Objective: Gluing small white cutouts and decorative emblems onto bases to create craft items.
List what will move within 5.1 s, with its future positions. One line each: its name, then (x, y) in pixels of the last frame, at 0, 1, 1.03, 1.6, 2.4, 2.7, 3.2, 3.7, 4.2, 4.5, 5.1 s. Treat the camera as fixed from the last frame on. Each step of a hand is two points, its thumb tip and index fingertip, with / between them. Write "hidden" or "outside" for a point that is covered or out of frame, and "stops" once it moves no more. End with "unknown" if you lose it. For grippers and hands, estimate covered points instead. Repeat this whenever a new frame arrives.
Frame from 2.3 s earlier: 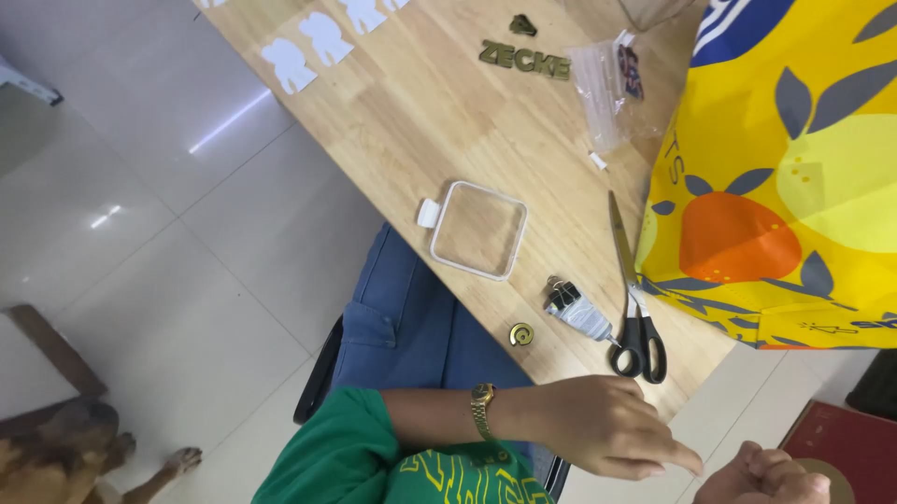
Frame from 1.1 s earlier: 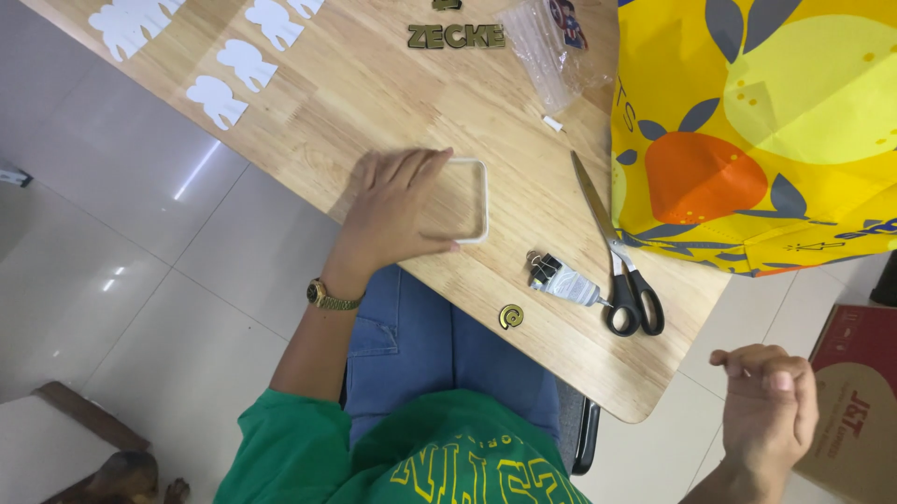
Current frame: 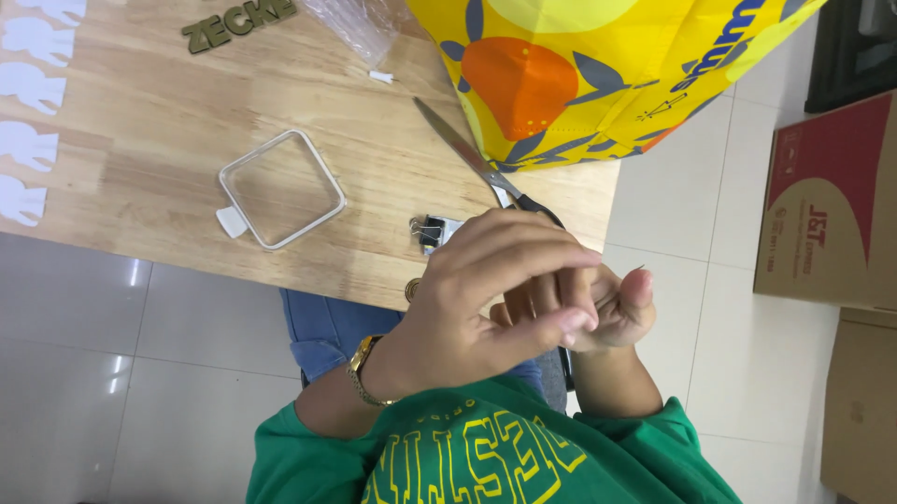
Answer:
left hand: (586, 308)/(590, 259) (601, 297)/(610, 300) (605, 296)/(613, 300) (596, 331)/(591, 342) (502, 363)/(509, 368) (386, 326)/(397, 320) (399, 317)/(404, 312) (449, 322)/(453, 313) (506, 342)/(510, 330) (503, 338)/(503, 328) (487, 330)/(491, 330)
right hand: (645, 271)/(587, 324) (626, 305)/(607, 321) (624, 304)/(606, 320) (665, 271)/(654, 268) (714, 253)/(709, 281) (742, 257)/(752, 301) (712, 264)/(691, 265) (588, 311)/(589, 305) (530, 348)/(528, 344) (523, 342)/(525, 345) (503, 331)/(510, 327)

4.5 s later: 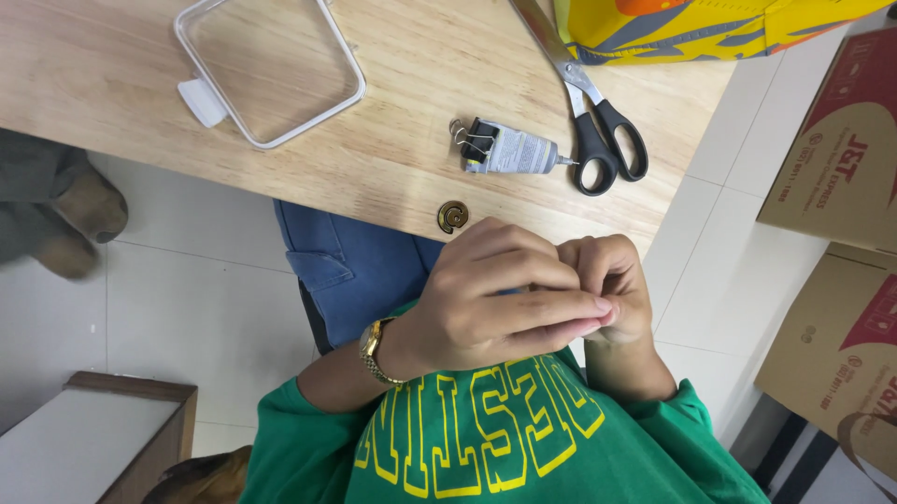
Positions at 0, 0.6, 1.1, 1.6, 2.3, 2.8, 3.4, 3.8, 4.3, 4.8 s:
left hand: (598, 316)/(603, 304) (584, 307)/(585, 305) (575, 299)/(565, 300) (580, 316)/(571, 316) (542, 265)/(540, 278) (575, 341)/(531, 350) (573, 332)/(581, 299) (570, 327)/(586, 301) (556, 320)/(562, 306) (575, 331)/(589, 307)
right hand: (607, 311)/(593, 304) (591, 301)/(591, 289) (574, 299)/(593, 283) (582, 315)/(590, 302) (580, 300)/(588, 292) (590, 295)/(595, 292) (541, 313)/(549, 284) (562, 321)/(565, 288) (541, 310)/(553, 298) (578, 325)/(581, 293)

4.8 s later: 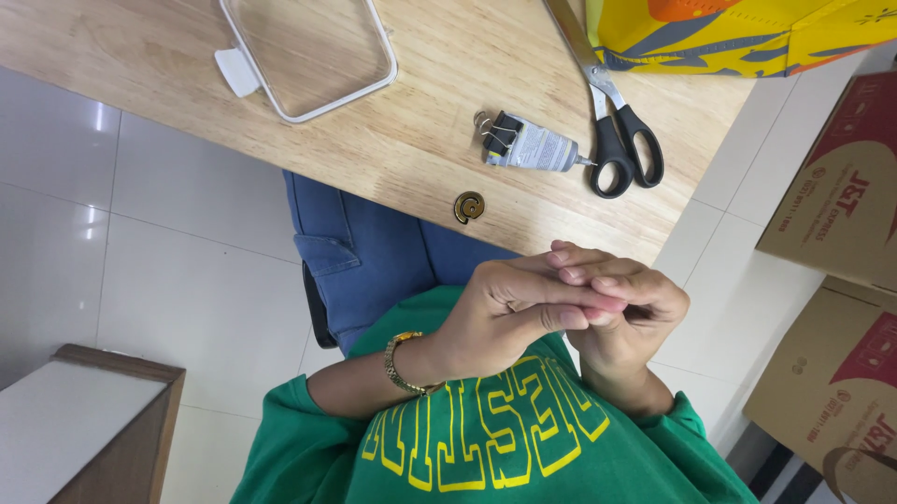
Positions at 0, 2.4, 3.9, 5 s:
gold spiral emblem with white back: (468, 206) (468, 206) (485, 207) (504, 252)
left hand: (592, 321)/(607, 299) (314, 270)/(326, 278) (474, 219)/(465, 196) (482, 266)/(479, 242)

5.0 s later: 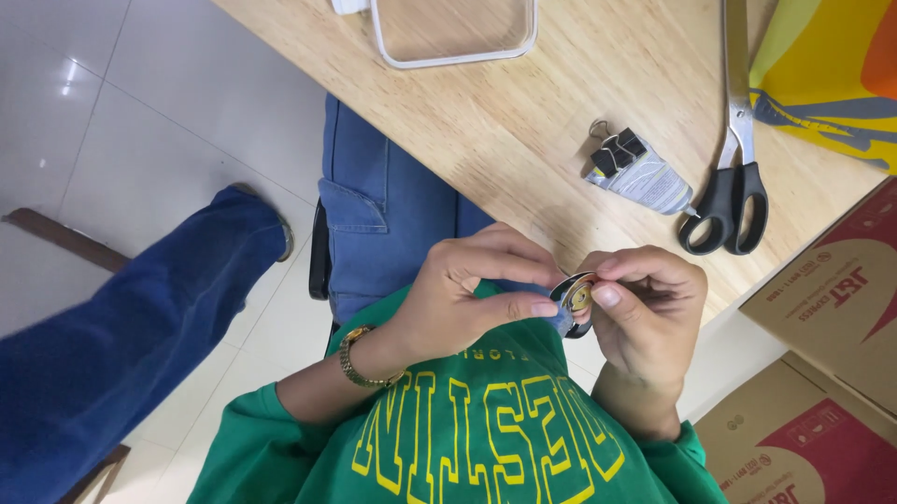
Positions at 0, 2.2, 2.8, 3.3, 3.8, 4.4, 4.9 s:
gold spiral emblem with white back: (576, 295) hidden (563, 247) (531, 273) (491, 287) (540, 331) (558, 345)
black spiral base piece: (566, 286) (485, 187) (479, 180) stops
glue tube with black binder clip: (642, 176) (642, 176) (642, 176) (642, 176) (643, 168) (736, 338) (671, 431)
left hand: (555, 310)/(560, 282) (464, 178)/(482, 178) (514, 288)/(560, 236) (481, 297)/(524, 260) (442, 334)/(480, 280) (493, 393)/(529, 329) (512, 413)/(543, 345)

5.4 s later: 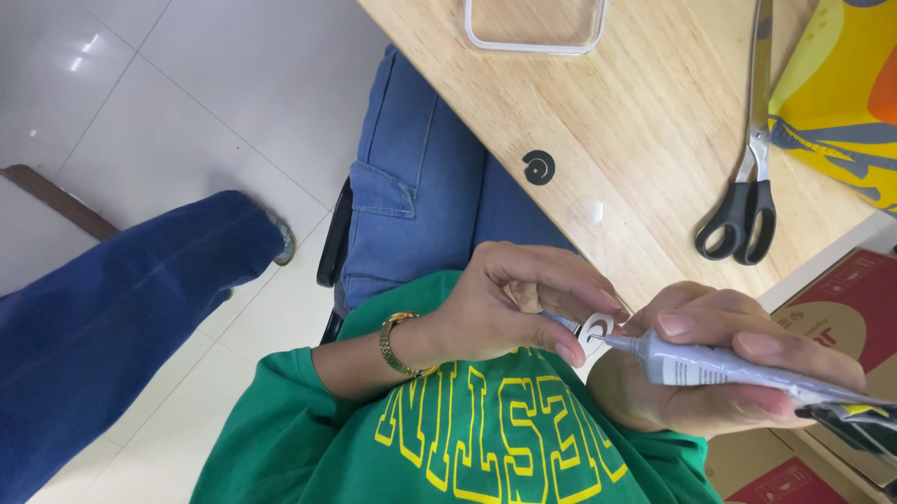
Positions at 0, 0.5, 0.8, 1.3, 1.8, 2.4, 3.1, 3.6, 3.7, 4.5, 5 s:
gold spiral emblem with white back: (596, 332) (595, 332) (594, 328) (592, 324) (590, 319) (589, 315) (591, 315) (592, 314) (592, 314) (590, 309) (588, 305)
glue tube with black binder clip: (733, 370) (731, 364) (729, 361) (728, 356) (728, 358) (724, 370) (718, 359) (723, 342) (723, 342) (734, 345) (735, 358)
left hand: (577, 364)/(608, 303) (578, 362)/(610, 303) (576, 358)/(609, 299) (573, 356)/(604, 296) (572, 349)/(603, 291) (574, 343)/(602, 287) (574, 345)/(602, 287) (577, 344)/(604, 287) (577, 342)/(604, 286) (579, 335)/(603, 283) (576, 329)/(598, 280)
right hand: (786, 402)/(771, 352) (786, 395)/(764, 345) (788, 389)/(767, 340) (785, 382)/(771, 338) (778, 384)/(769, 340) (769, 398)/(762, 348) (762, 384)/(754, 336) (771, 361)/(771, 319) (772, 359)/(769, 314) (782, 360)/(787, 323) (777, 372)/(781, 333)

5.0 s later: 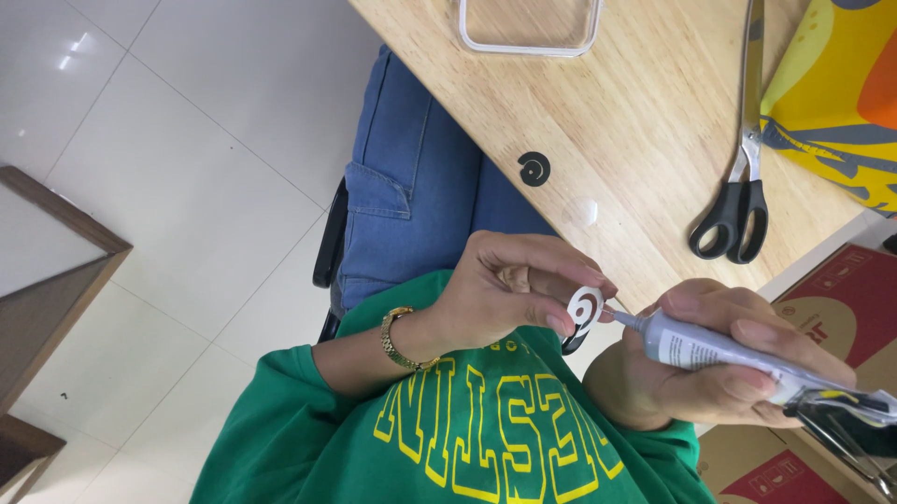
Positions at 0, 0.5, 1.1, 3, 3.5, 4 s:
gold spiral emblem with white back: (584, 307) (584, 304) (583, 302) hidden (422, 146) (554, 221)
glue tube with black binder clip: (730, 358) (725, 369) (710, 375) (679, 265) (669, 228) (669, 228)
right hand: (771, 373)/(775, 334) (768, 393)/(760, 351) (743, 398)/(740, 355) (673, 269)/(702, 249) (724, 225)/(745, 224) (540, 252)/(576, 229)

